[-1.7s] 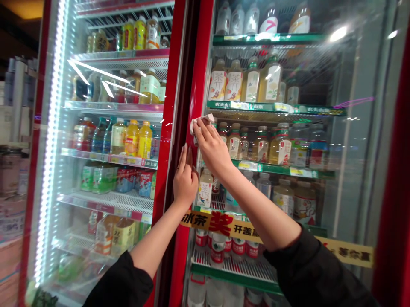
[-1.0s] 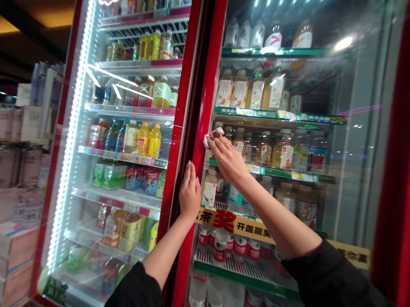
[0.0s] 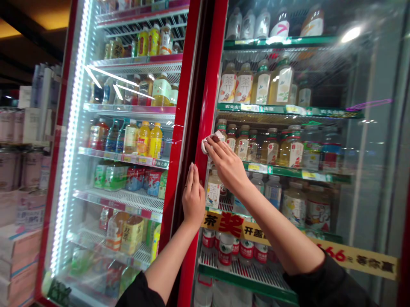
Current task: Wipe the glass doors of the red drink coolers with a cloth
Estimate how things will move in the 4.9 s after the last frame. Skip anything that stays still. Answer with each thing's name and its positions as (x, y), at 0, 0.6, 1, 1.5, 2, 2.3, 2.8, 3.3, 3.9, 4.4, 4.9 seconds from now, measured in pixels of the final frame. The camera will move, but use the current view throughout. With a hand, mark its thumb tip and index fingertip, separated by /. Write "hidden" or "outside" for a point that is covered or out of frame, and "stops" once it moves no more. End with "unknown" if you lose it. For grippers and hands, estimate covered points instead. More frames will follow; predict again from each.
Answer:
small white and brown cloth: (213, 142) (205, 144) (215, 145) (217, 144) (223, 144) (236, 149) (250, 148) (251, 152) (252, 152) (268, 154) (271, 159)
left hand: (196, 184)/(194, 166) (196, 184)/(194, 167) (195, 184)/(196, 166) (195, 184)/(196, 165) (207, 188)/(213, 172) (212, 182)/(218, 165) (220, 181)/(227, 163) (219, 181)/(228, 164) (230, 186)/(245, 170) (242, 182)/(257, 164) (249, 181)/(264, 163)
right hand: (214, 156)/(201, 142) (206, 160)/(196, 147) (216, 162)/(204, 146) (218, 161)/(206, 145) (223, 162)/(210, 144) (234, 166)/(221, 147) (247, 165)/(235, 144) (255, 170)/(238, 151) (253, 170)/(240, 153) (267, 173)/(254, 152) (269, 177)/(257, 158)

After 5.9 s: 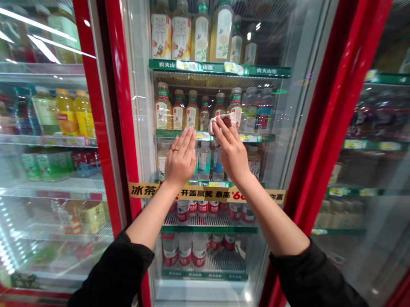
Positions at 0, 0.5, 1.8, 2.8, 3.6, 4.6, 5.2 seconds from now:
small white and brown cloth: (222, 124) (215, 126) (239, 129) (255, 131) (253, 137) (273, 140) (296, 139)
left hand: (191, 151)/(197, 130) (191, 152)/(195, 132) (197, 148)/(202, 126) (222, 150)/(228, 128) (231, 150)/(240, 127) (242, 154)/(256, 132) (261, 159)/(280, 138)
right hand: (226, 140)/(211, 119) (216, 144)/(203, 123) (242, 144)/(224, 126) (257, 148)/(246, 127) (254, 153)/(243, 135) (274, 156)/(268, 136) (286, 157)/(287, 136)

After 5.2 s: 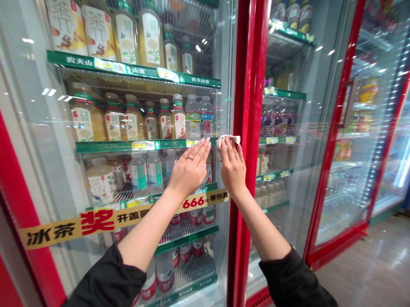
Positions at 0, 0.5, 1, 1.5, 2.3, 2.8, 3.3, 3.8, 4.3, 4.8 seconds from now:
small white and brown cloth: (228, 142) (233, 144) (229, 152) (224, 151) (217, 161) (206, 158) (197, 159) (193, 157) (192, 156) (182, 157)
left hand: (203, 164)/(209, 144) (203, 165)/(210, 145) (202, 167)/(211, 145) (172, 176)/(176, 152) (175, 177)/(175, 154) (175, 177)/(174, 154) (175, 177)/(173, 155) (176, 177)/(172, 155) (176, 177)/(172, 155) (151, 181)/(147, 158)
right hand: (225, 158)/(220, 140) (231, 157)/(226, 139) (226, 164)/(221, 147) (224, 167)/(217, 147) (220, 175)/(210, 157) (209, 174)/(198, 156) (200, 175)/(189, 160) (196, 174)/(184, 160) (195, 172)/(184, 157) (186, 173)/(170, 155)

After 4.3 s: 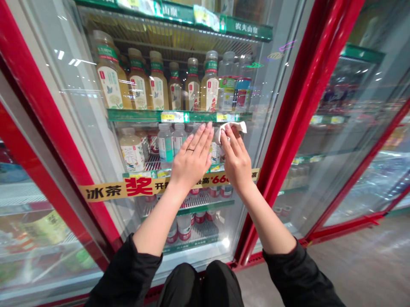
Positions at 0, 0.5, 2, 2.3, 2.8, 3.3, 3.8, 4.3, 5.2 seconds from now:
small white and brown cloth: (232, 131) (220, 131) (208, 126) (209, 136) (204, 139) (197, 139) (191, 139) (186, 135) (185, 122)
left hand: (209, 152)/(214, 129) (185, 155)/(188, 129) (184, 155)/(185, 132) (184, 155)/(185, 132) (158, 158)/(152, 133) (156, 157)/(148, 132) stops
right hand: (230, 149)/(226, 132) (220, 149)/(209, 129) (209, 146)/(195, 125) (209, 154)/(200, 134) (209, 158)/(197, 139) (200, 159)/(188, 142) (194, 157)/(181, 139) (189, 154)/(171, 134) (188, 145)/(168, 123)

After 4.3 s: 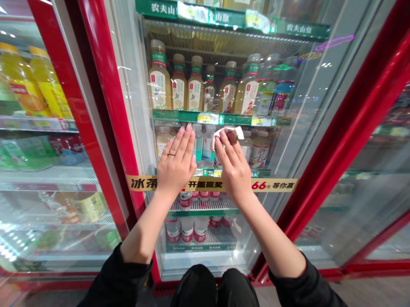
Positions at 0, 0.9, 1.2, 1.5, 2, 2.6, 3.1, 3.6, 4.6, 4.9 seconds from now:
small white and brown cloth: (228, 136) (229, 124) (215, 138) (229, 136) (224, 136) (207, 142) (200, 140) (194, 138) (160, 138) (155, 114)
left hand: (192, 156)/(194, 133) (191, 156)/(193, 133) (192, 156)/(193, 133) (191, 156)/(193, 133) (176, 162)/(180, 141) (159, 159)/(161, 138) (160, 160)/(161, 138) (157, 161)/(159, 141) (139, 164)/(128, 142) (135, 166)/(122, 144)
right hand: (225, 156)/(217, 135) (226, 147)/(216, 124) (215, 157)/(201, 139) (225, 155)/(217, 134) (221, 157)/(211, 136) (208, 161)/(194, 143) (202, 159)/(186, 139) (197, 158)/(180, 138) (163, 158)/(145, 143) (159, 140)/(139, 121)

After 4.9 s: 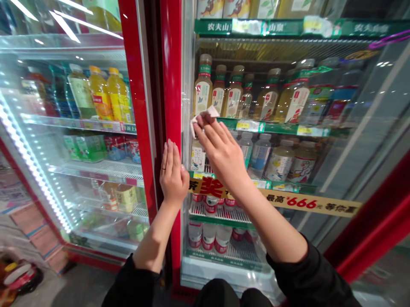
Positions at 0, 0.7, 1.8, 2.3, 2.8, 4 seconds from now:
small white and brown cloth: (204, 120) (187, 140) (186, 145) (193, 142) (196, 149) (195, 155)
left hand: (179, 166)/(175, 146) (180, 167)/(175, 148) (181, 168)/(169, 148) (182, 160)/(192, 147) (201, 164)/(195, 141) (193, 167)/(202, 148)
right hand: (205, 144)/(189, 126) (189, 158)/(175, 142) (188, 160)/(172, 147) (195, 157)/(185, 150) (244, 159)/(254, 131) (246, 183)/(252, 163)

